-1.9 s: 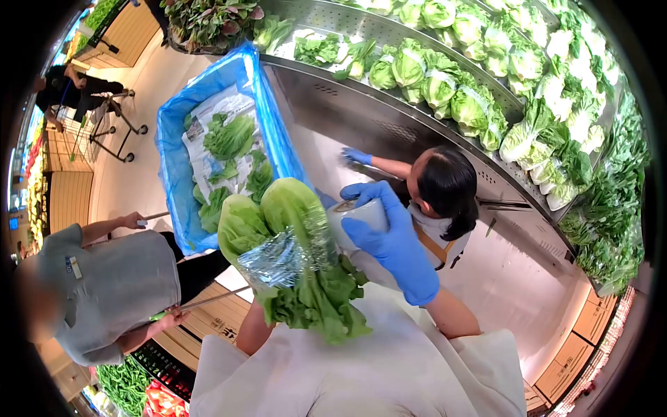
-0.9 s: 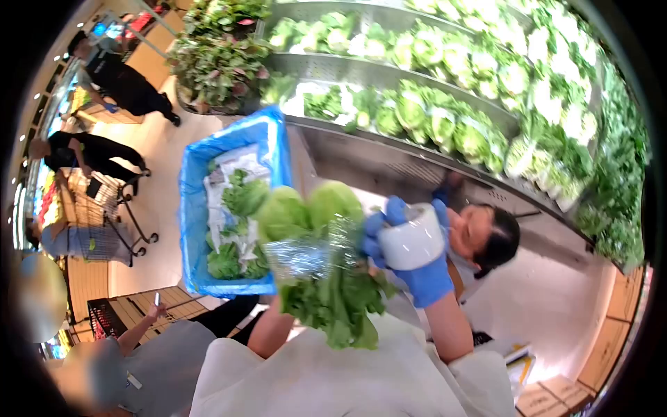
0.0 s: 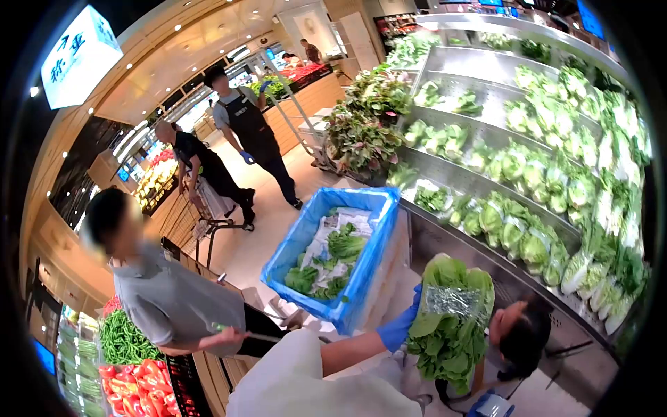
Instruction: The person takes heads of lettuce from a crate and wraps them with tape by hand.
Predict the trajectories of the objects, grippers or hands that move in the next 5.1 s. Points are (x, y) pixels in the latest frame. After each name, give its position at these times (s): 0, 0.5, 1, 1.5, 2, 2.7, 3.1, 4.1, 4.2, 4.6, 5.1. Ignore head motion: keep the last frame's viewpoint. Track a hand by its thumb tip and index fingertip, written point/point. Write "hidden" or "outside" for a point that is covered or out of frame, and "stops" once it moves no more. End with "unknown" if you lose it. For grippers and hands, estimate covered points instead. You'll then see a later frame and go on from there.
tape-wrapped lettuce bundle: (451, 316) (469, 361) (344, 377) (263, 405) (339, 397) (593, 354) (610, 310) (600, 119) (599, 119) (581, 88) (566, 70)
roll of clear tape: (492, 408) outside outside outside outside (576, 404) hidden (635, 263) (636, 256) (629, 232) (620, 189)
left hand: (436, 311)/(447, 312) (456, 341)/(467, 344) (339, 340)/(369, 343) (255, 371)/(284, 373) (312, 378)/(349, 358) (572, 394)/(589, 330) (591, 337)/(610, 290) (590, 130)/(600, 133) (590, 131)/(601, 136) (571, 95)/(585, 103) (559, 73)/(572, 79)
right hand: (530, 372)/(519, 362) outside outside outside outside unknown

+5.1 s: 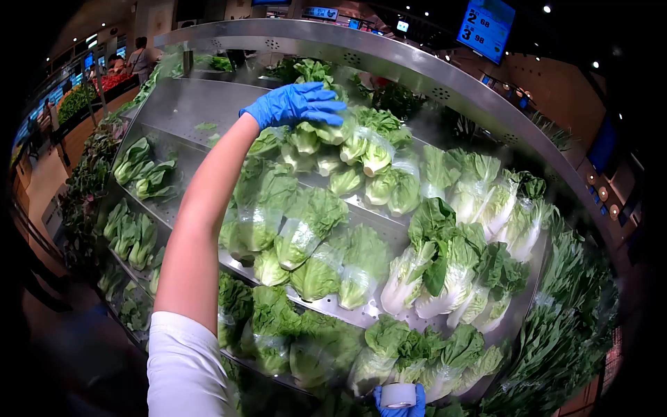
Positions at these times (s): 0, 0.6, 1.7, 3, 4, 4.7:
tape-wrapped lettuce bundle: (318, 109) (320, 104) (302, 127) hidden hidden hidden
roll of clear tape: (398, 395) (382, 379) (388, 404) outside outside outside
left hand: (307, 111)/(342, 123) (318, 138)/(329, 98) (322, 208)/(324, 188) unknown
right hand: (421, 386)/(416, 397) (407, 370)/(396, 372) (419, 393)/(397, 386) outside outside outside

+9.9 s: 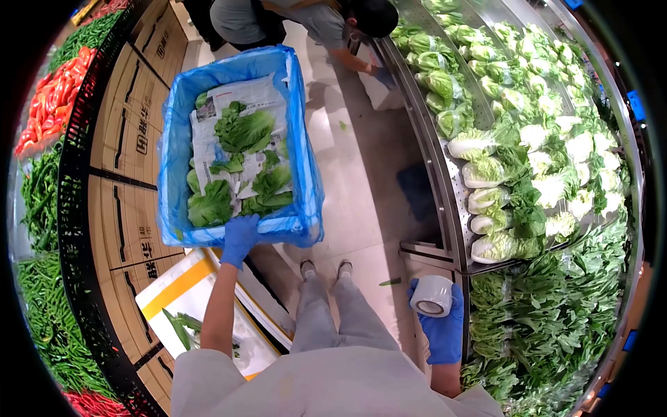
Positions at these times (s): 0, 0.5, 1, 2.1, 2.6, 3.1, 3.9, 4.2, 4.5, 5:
roll of clear tape: (431, 296) (431, 286) (389, 231) (343, 189) (338, 188) (344, 196) (251, 152) (253, 159) (251, 161) (262, 171)
unwrapped head of lettuce: (245, 129) (245, 129) (245, 129) (253, 127) (233, 131) (239, 139) (239, 140) (244, 152) (242, 155) (250, 159)
left hand: (265, 233)/(254, 224) (270, 229)/(263, 225) (278, 226)/(271, 216) (249, 129)/(253, 104) (202, 132)/(205, 119) (252, 136)/(248, 121) (228, 130)/(222, 102) (202, 117)/(203, 103) (198, 120)/(197, 111) (205, 152)/(204, 143)
right hand: (457, 285)/(434, 276) (458, 273)/(432, 265) (406, 211)/(384, 215) (358, 169)/(345, 178) (355, 169)/(339, 177) (360, 177)/(344, 187) (236, 138)/(245, 131) (245, 145)/(249, 141) (245, 150)/(248, 141) (253, 156)/(259, 151)

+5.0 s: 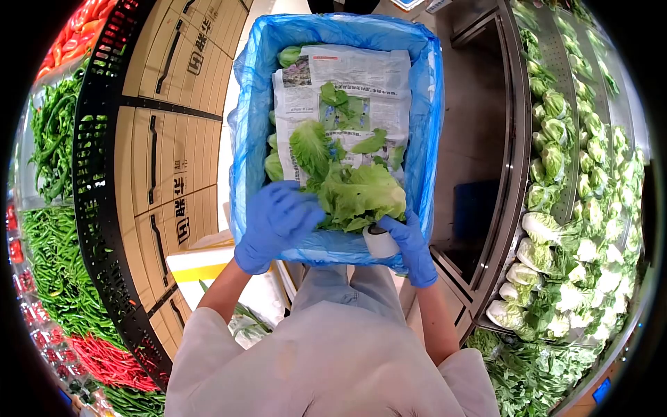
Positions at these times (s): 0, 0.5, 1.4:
roll of clear tape: (380, 240) (383, 246) (454, 234)
unwrapped head of lettuce: (360, 195) (366, 201) (446, 194)
left hand: (324, 214)/(328, 207) (333, 190)/(336, 169) (340, 66)/(340, 59)
right hand: (377, 219)/(378, 201) (380, 228)/(384, 205) (463, 215)/(462, 201)

